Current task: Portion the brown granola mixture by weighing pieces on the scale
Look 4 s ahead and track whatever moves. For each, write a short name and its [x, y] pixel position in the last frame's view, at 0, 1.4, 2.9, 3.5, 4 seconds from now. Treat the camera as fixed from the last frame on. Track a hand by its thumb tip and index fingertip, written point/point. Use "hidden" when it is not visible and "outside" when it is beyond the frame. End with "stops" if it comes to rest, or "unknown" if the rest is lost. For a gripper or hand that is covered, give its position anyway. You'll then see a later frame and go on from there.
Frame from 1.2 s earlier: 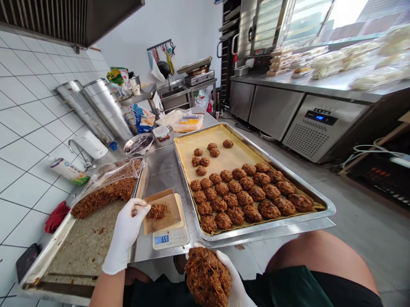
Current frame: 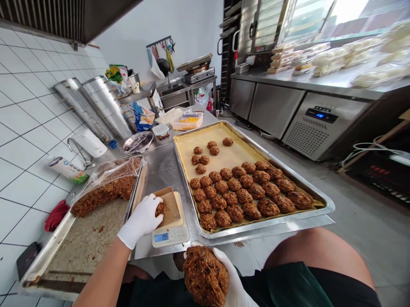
small brown granola ball: [160, 209] [141, 227] [147, 218] [147, 221] [145, 222]
left hand: [162, 214]/[165, 204] [136, 205]/[140, 218] [145, 202]/[151, 204] [150, 204]/[153, 207] [144, 203]/[152, 213]
right hand: [213, 247]/[195, 247] [211, 245]/[194, 246] [212, 242]/[196, 245] [211, 240]/[197, 238] [213, 239]/[198, 237]

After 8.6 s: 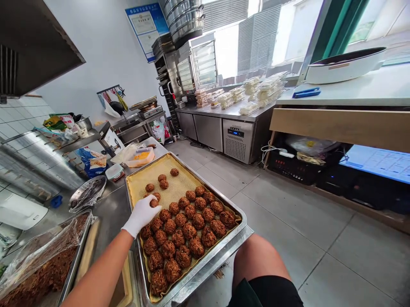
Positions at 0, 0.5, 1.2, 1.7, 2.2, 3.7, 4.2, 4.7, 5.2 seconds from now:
small brown granola ball: [154, 203] [167, 197] stops
small brown granola ball: hidden hidden hidden hidden hidden outside [76, 300] [89, 292] [89, 292]
left hand: [161, 207]/[159, 202] [138, 223]/[139, 213] outside outside outside outside [76, 298]/[84, 288] outside outside

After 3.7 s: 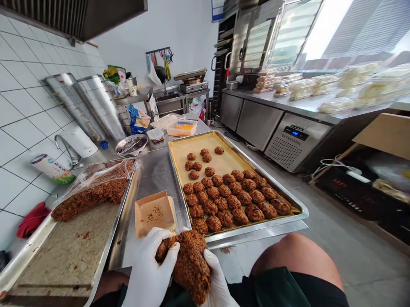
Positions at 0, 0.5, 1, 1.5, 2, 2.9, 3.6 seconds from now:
large lump of brown granola mixture: [191, 264] [202, 260] [204, 265] [204, 273] [203, 278] [203, 281] [207, 275]
small brown granola ball: [164, 249] [144, 214] [152, 214] stops
left hand: [175, 243]/[175, 239] [153, 212]/[155, 209] [146, 226]/[149, 222] [188, 283]/[189, 261] [175, 275]/[178, 261] [172, 275]/[175, 268] [145, 214]/[154, 209]
right hand: [203, 247]/[190, 238] [215, 237]/[197, 232] [218, 244]/[197, 235] [217, 256]/[196, 255] [216, 258]/[195, 252] [215, 260]/[192, 252] [217, 253]/[196, 245]

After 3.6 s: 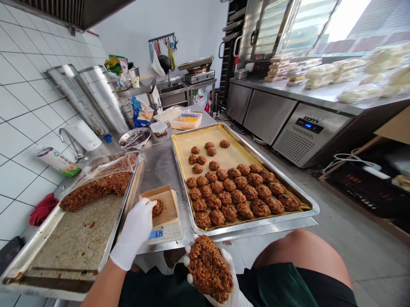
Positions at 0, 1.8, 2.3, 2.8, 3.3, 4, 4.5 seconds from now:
small brown granola ball: [156, 207] hidden [148, 225] [151, 226] [151, 228] [156, 227] [152, 230]

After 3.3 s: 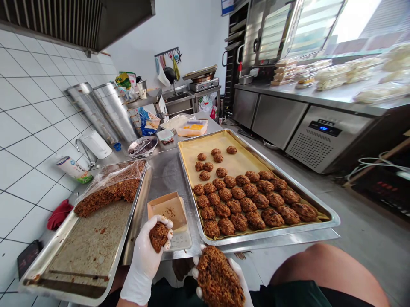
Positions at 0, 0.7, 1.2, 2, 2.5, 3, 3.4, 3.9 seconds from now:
small brown granola ball: [159, 235] [164, 234] [160, 237] [154, 231] [160, 227] [159, 236] [165, 235] [161, 236]
left hand: [158, 220]/[163, 224] [163, 221]/[165, 224] [162, 215]/[162, 229] [164, 224]/[161, 219] [157, 219]/[162, 215] [168, 226]/[167, 223] [162, 217]/[168, 222] [175, 236]/[171, 229]

